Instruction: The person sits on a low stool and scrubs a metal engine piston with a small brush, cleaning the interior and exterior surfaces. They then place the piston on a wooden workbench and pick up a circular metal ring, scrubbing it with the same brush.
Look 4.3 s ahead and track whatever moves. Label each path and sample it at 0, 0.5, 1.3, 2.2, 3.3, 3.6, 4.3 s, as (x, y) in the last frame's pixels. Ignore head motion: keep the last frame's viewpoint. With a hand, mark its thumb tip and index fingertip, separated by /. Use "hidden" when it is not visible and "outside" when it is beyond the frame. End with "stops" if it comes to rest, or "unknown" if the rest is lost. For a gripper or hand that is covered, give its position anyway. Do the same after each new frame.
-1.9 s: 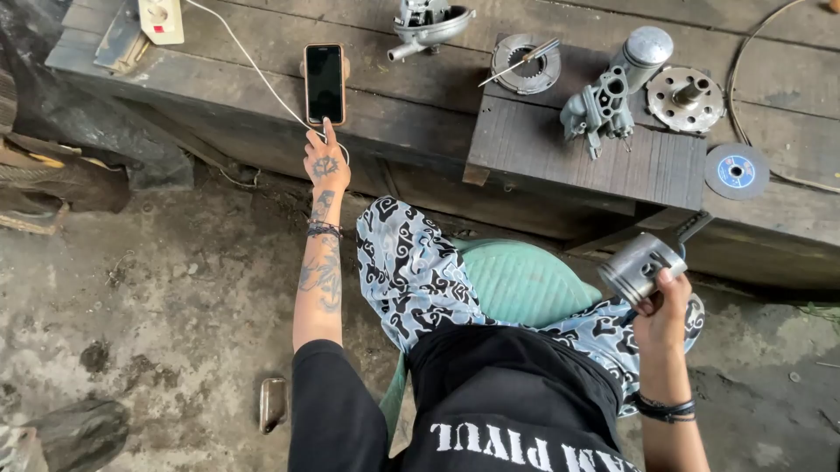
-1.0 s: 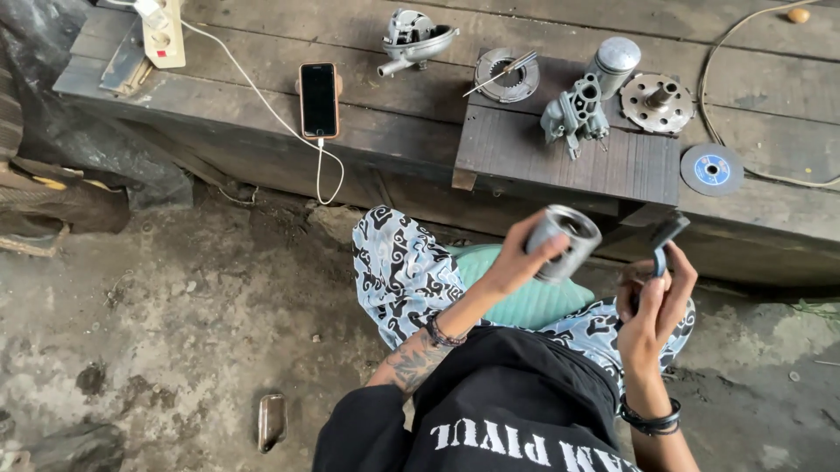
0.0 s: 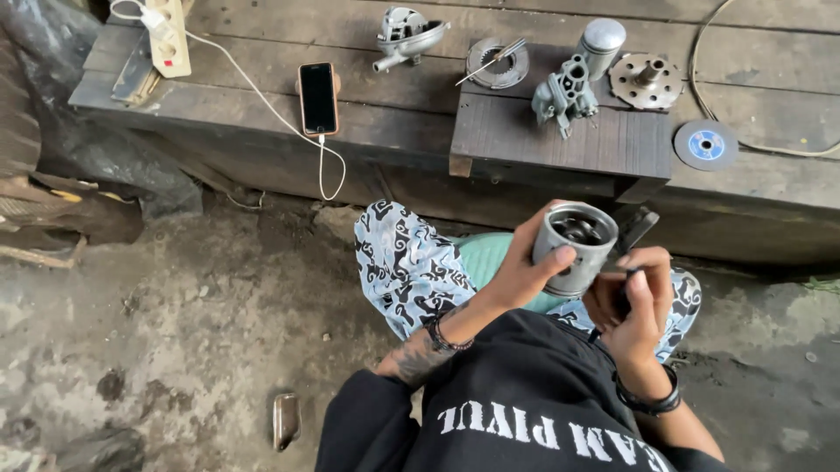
silver metal engine piston: (574, 246) (555, 267) (542, 249) (558, 263) (566, 272) (565, 275) (543, 253)
small brush with blue-black handle: (625, 260) (595, 273) (588, 271) (607, 292) (630, 284) (623, 302) (586, 298)
left hand: (583, 251)/(594, 219) (555, 286)/(576, 233) (540, 249)/(563, 207) (559, 251)/(588, 212) (557, 280)/(591, 233) (566, 295)/(580, 225) (538, 257)/(562, 215)
right hand: (645, 277)/(624, 264) (615, 283)/(585, 274) (581, 277)/(578, 267) (592, 282)/(595, 286) (611, 272)/(617, 267) (610, 287)/(613, 280) (560, 291)/(569, 282)

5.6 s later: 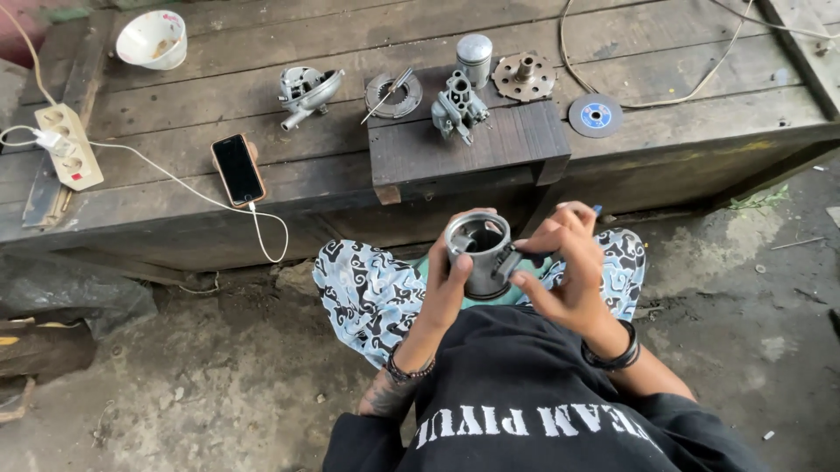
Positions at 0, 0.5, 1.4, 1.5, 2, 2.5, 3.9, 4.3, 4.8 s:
silver metal engine piston: (479, 253) (477, 259) (482, 262) (485, 262) (460, 247) (475, 251) (491, 250) (484, 249) (495, 260)
small brush with blue-black handle: (546, 244) (565, 229) (560, 249) (560, 251) (534, 256) (548, 252) (572, 244) (566, 239) (565, 231)
left hand: (458, 251)/(486, 207) (465, 262)/(483, 207) (478, 276)/(480, 209) (478, 273)/(485, 212) (458, 264)/(456, 205) (477, 272)/(470, 211) (492, 262)/(487, 202) (475, 256)/(481, 201) (508, 279)/(496, 227)
right hand: (508, 279)/(516, 246) (524, 268)/(538, 232) (523, 282)/(535, 253) (526, 289)/(538, 258) (491, 298)/(504, 269) (501, 290)/(517, 260) (527, 280)/(547, 251) (519, 271)/(536, 242) (516, 252)/(541, 225)

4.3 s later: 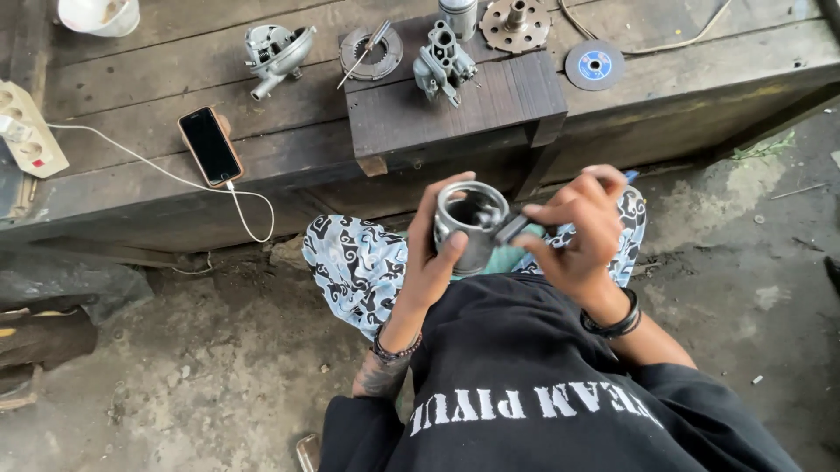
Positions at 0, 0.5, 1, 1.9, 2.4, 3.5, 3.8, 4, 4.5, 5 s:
silver metal engine piston: (471, 226) (484, 236) (453, 209) (435, 209) (427, 204) (458, 227) (438, 220) (442, 222) (428, 213) (431, 215)
small brush with blue-black handle: (559, 210) (559, 200) (519, 242) (506, 249) (503, 245) (530, 229) (518, 242) (522, 241) (511, 251) (511, 252)
left hand: (461, 235)/(466, 171) (497, 257)/(484, 199) (434, 213)/(442, 158) (439, 234)/(423, 165) (417, 225)/(396, 167) (480, 254)/(439, 180) (466, 251)/(417, 176) (463, 254)/(420, 177) (449, 241)/(404, 172) (452, 242)/(411, 172)
right hand: (510, 247)/(528, 214) (505, 227)/(533, 195) (502, 242)/(509, 234) (488, 248)/(490, 245) (483, 237)/(485, 237) (509, 218)/(515, 221) (496, 237)/(503, 234) (502, 236)/(510, 233) (491, 248)/(497, 245) (491, 248)/(497, 246)

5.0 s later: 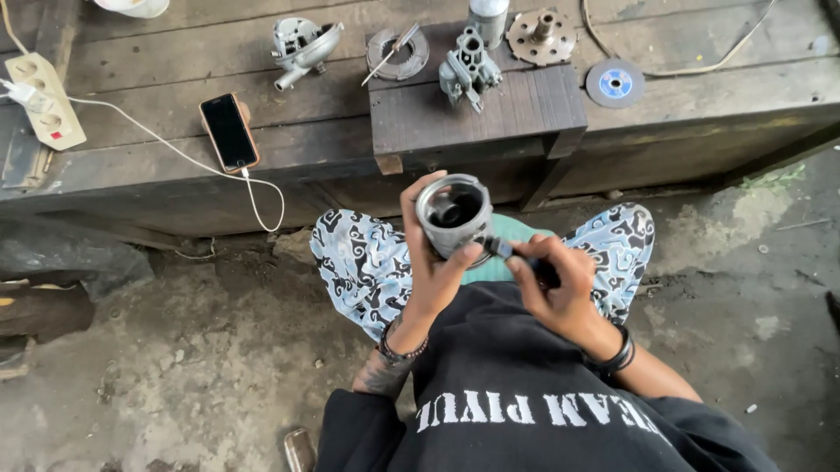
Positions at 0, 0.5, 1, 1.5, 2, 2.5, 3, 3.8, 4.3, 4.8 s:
silver metal engine piston: (455, 218) (467, 219) (479, 228) (468, 222) (471, 223) (468, 225) (462, 221) (474, 226) (479, 228) (485, 234)
small brush with blue-black handle: (529, 261) (539, 257) (549, 254) (542, 248) (547, 234) (548, 244) (556, 219) (569, 216) (558, 237) (568, 235)
left hand: (476, 245)/(438, 174) (490, 248)/(455, 176) (500, 257)/(464, 181) (485, 251)/(448, 180) (462, 254)/(445, 180) (467, 258)/(438, 186) (442, 237)/(448, 173) (453, 241)/(463, 177) (465, 244)/(469, 178) (469, 250)/(475, 184)
right hand: (509, 255)/(515, 254) (519, 250)/(524, 249) (528, 246)/(533, 244) (521, 240)/(525, 237) (529, 226)/(536, 228) (529, 239)/(536, 237) (523, 237)/(515, 229) (531, 240)/(534, 233) (514, 262)/(519, 252) (527, 264)/(529, 252)

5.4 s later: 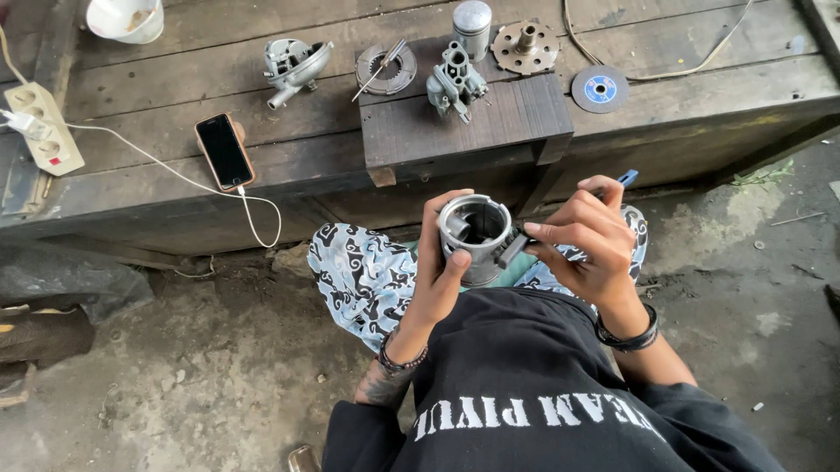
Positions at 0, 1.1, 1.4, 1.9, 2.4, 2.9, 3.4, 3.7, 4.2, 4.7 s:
silver metal engine piston: (475, 239) (476, 248) (475, 248) (477, 248) (483, 247) (480, 248) (482, 242) (480, 246) (477, 247) (454, 232)
small brush with blue-black handle: (562, 220) (575, 218) (577, 215) (575, 223) (560, 243) (579, 221) (557, 240) (569, 231) (552, 236) (526, 258)
left hand: (460, 251)/(465, 190) (459, 263)/(468, 194) (460, 264)/(469, 193) (460, 263)/(470, 194) (469, 264)/(475, 198) (464, 266)/(468, 197) (472, 258)/(470, 192) (464, 261)/(468, 194) (444, 253)/(480, 196) (428, 244)/(448, 184)
right hand: (520, 244)/(527, 233) (539, 238)/(543, 224) (538, 235)/(545, 224) (533, 246)/(538, 233) (520, 268)/(525, 257) (541, 240)/(547, 227) (519, 265)/(525, 252) (527, 255)/(532, 242) (531, 239)/(533, 230) (496, 257)/(504, 248)

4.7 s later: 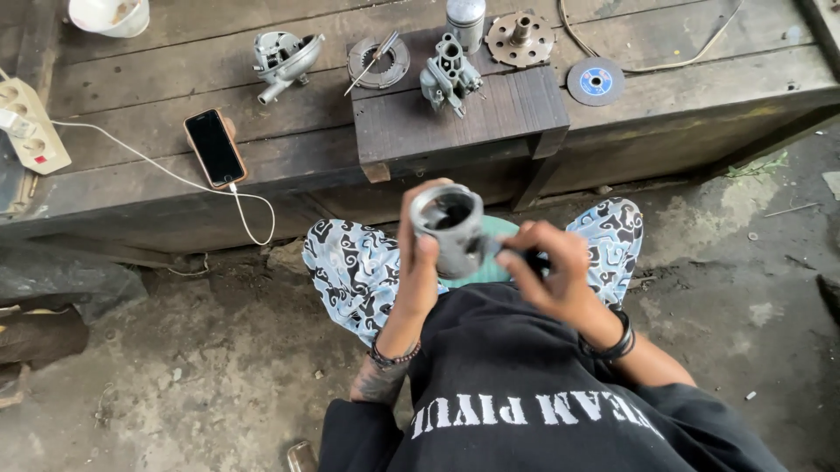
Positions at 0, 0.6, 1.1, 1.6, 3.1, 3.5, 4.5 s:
silver metal engine piston: (449, 229) (461, 209) (513, 219) (490, 228) (463, 218) (491, 228) (479, 208)
small brush with blue-black handle: (522, 254) (521, 226) (586, 203) (581, 209) (534, 263) (562, 240) (556, 215)
left hand: (423, 242)/(443, 179) (425, 223)/(434, 175) (463, 224)/(502, 188) (456, 278)/(502, 182) (470, 277)/(435, 165) (506, 292)/(458, 178) (507, 239)/(448, 173)
right hand: (493, 253)/(500, 244) (482, 254)/(498, 177) (537, 237)/(529, 167) (585, 208)/(588, 168) (521, 263)/(510, 259) (543, 238)/(541, 230) (508, 234)/(516, 225)

